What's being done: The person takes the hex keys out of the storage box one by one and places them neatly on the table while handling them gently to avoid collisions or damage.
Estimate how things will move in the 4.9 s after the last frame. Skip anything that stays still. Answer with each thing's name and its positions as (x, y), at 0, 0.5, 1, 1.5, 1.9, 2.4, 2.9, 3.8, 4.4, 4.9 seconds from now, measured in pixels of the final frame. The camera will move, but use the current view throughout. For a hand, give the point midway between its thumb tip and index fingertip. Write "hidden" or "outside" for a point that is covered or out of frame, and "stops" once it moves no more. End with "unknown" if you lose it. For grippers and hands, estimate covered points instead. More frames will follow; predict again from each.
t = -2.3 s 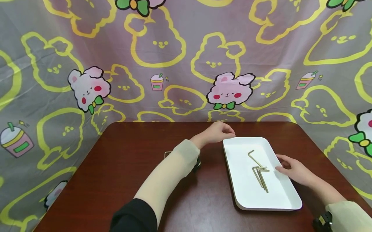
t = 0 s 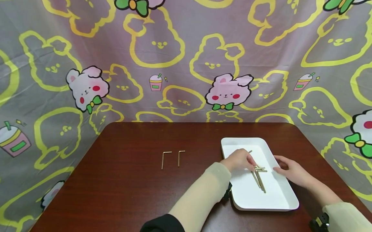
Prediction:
small brass hex key: (255, 177) (253, 178) (249, 177) (250, 177) (250, 178) (250, 176) (252, 171) (245, 163) (228, 153) (211, 153)
left hand: (255, 169) (253, 169) (250, 168) (250, 169) (253, 167) (254, 166) (257, 161) (250, 153) (232, 144) (215, 144)

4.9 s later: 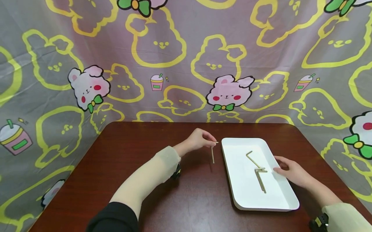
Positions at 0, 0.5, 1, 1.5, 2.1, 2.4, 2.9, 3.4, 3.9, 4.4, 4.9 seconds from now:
small brass hex key: (212, 153) (203, 154) (196, 156) stops
left hand: (216, 144) (207, 146) (199, 148) (196, 151) (196, 153) (196, 152) (196, 152) (197, 152) (200, 148) (216, 147) (232, 145)

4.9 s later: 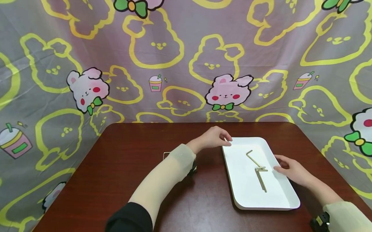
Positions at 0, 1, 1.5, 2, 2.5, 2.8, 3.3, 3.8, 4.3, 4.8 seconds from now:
left hand: (231, 144) (254, 158) (252, 161) (247, 162) (247, 161) (247, 161) (248, 163) (248, 163) (248, 159) (250, 158)

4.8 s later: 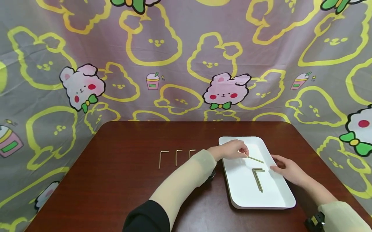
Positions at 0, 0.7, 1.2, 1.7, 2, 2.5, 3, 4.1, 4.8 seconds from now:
brass hex key: (254, 159) (249, 158) (240, 159) (223, 158) (209, 156) (191, 166) (180, 175) (169, 184) (160, 185)
left hand: (247, 157) (242, 157) (233, 156) (217, 156) (203, 154) (186, 165) (175, 173) (168, 175) (165, 174)

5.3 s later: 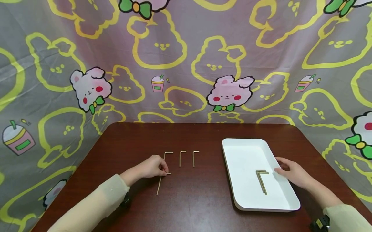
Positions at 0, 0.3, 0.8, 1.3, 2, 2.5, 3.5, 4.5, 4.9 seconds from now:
left hand: (166, 175) (166, 175) (169, 173) (193, 165) (229, 153) (253, 157) (260, 169) stops

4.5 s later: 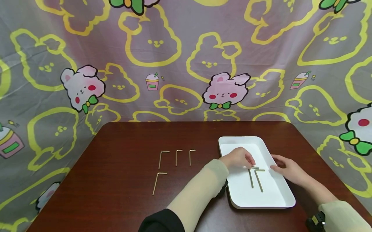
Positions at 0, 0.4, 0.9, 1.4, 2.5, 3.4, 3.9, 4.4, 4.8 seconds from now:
large brass hex key: (251, 177) (251, 177) (249, 177) (252, 177) (254, 172) (239, 167) (223, 169) (203, 169) (189, 171)
left hand: (253, 167) (254, 169) (253, 170) (257, 168) (260, 163) (245, 158) (229, 159) (209, 159) (195, 161)

